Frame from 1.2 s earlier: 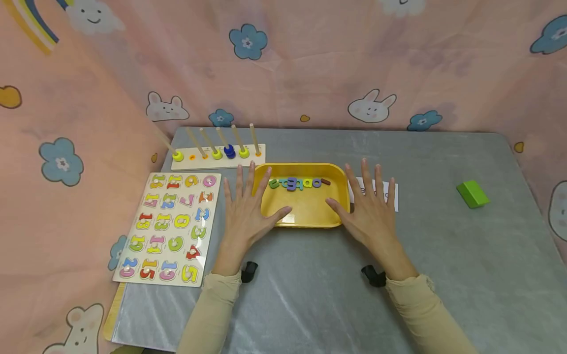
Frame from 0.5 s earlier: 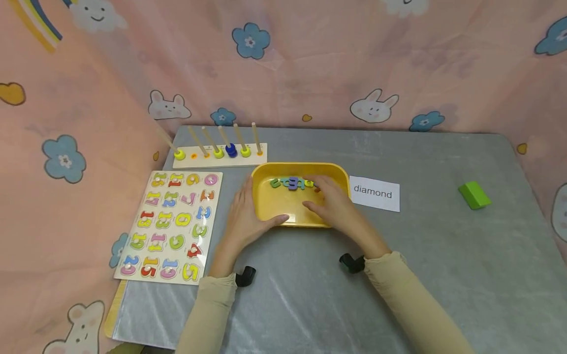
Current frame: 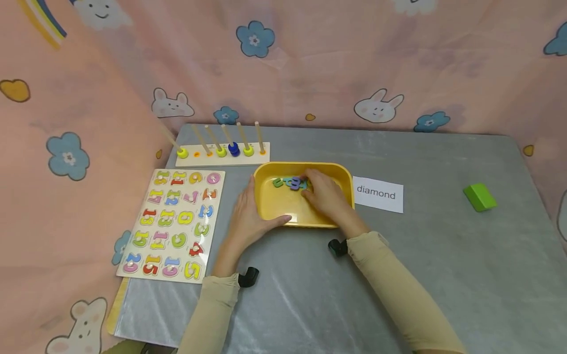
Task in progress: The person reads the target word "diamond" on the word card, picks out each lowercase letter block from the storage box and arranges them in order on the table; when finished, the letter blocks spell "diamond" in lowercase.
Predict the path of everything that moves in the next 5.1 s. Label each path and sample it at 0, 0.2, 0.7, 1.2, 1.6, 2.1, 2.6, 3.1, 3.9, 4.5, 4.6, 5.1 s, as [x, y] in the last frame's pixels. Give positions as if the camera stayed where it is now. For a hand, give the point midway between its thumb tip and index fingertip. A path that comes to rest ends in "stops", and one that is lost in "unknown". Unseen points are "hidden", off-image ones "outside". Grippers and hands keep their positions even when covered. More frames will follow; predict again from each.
teal letter d block: [304, 184] [303, 187] [310, 193] [353, 195] [378, 204] [370, 213] [362, 221] stops
brown letter i block: [332, 181] [332, 181] [332, 181] [332, 181] [332, 181] [332, 181] [332, 181] [332, 181] [332, 181] [330, 180] [328, 181] [318, 184]
right hand: [309, 185] [311, 187] [316, 194] [354, 194] [377, 204] [371, 209] [371, 216] [370, 204] [305, 191] [333, 188] [333, 190] [320, 185]

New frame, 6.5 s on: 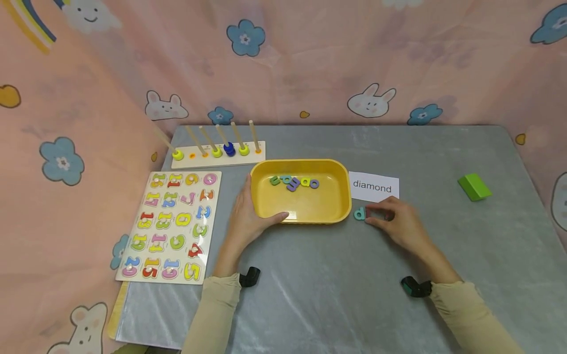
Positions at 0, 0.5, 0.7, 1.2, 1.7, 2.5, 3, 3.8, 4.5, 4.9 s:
yellow letter a block: [305, 182] [305, 182] [305, 182] [305, 182] [305, 181] [302, 185] [324, 191] [382, 211] stops
right hand: [374, 214] [372, 205] [359, 196] [321, 191] [311, 181] [309, 186] [331, 193] [388, 212] [383, 212] [349, 196]

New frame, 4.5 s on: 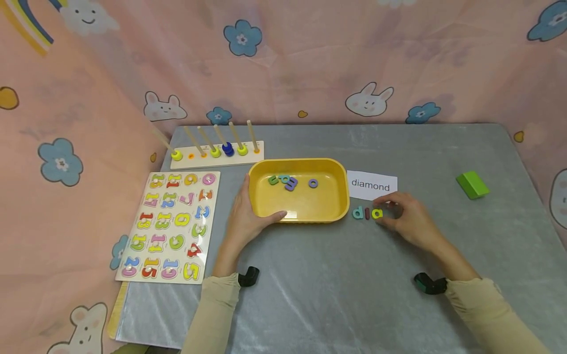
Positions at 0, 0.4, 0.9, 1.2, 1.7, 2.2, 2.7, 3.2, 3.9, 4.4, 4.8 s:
purple letter m block: [291, 183] [291, 183] [291, 183] [291, 183] [292, 183] [292, 182] [301, 182] [325, 178] [388, 188] [395, 211] [393, 214]
right hand: [381, 211] [346, 195] [304, 188] [300, 186] [296, 185] [297, 183] [303, 183] [328, 180] [392, 188] [404, 205] [402, 209]

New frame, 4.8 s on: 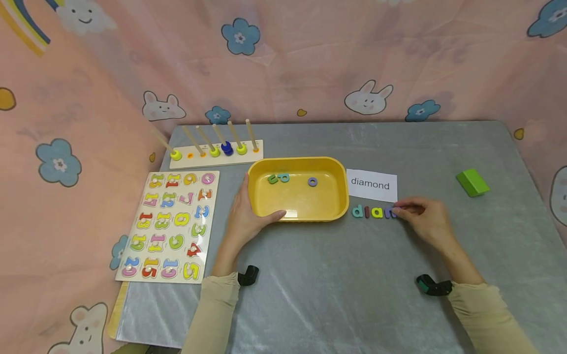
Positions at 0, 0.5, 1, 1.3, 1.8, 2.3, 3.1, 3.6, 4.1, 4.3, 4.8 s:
purple letter o block: [313, 182] [313, 182] [313, 182] [313, 182] [313, 182] [313, 180] [311, 180] [367, 186] [409, 211] stops
right hand: [402, 207] [401, 208] [397, 204] [371, 194] [324, 181] [314, 179] [315, 182] [371, 185] [419, 206] stops

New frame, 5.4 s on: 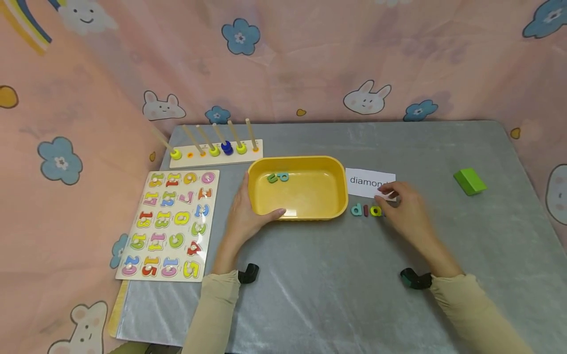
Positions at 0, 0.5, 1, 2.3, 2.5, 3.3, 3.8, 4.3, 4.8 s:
green letter n block: [272, 178] [272, 178] [272, 178] [272, 180] [274, 183] [286, 190] [341, 193] [410, 193] [420, 208]
right hand: [384, 194] [339, 185] [302, 188] [281, 187] [281, 187] [292, 190] [347, 194] [415, 193] [430, 203]

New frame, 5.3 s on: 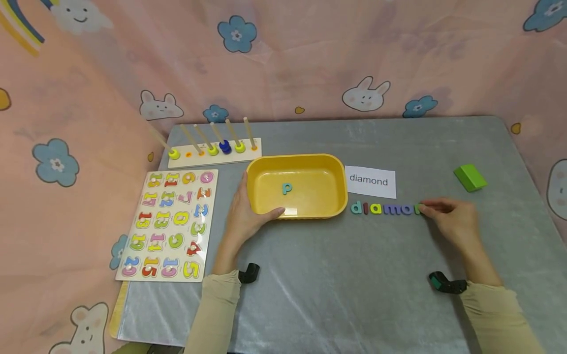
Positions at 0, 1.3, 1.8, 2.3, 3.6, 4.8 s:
teal letter d block: [286, 188] [286, 188] [286, 188] [294, 192] [407, 190] [434, 207]
right hand: [428, 203] [327, 190] [293, 196] [298, 194] [411, 188] [441, 202]

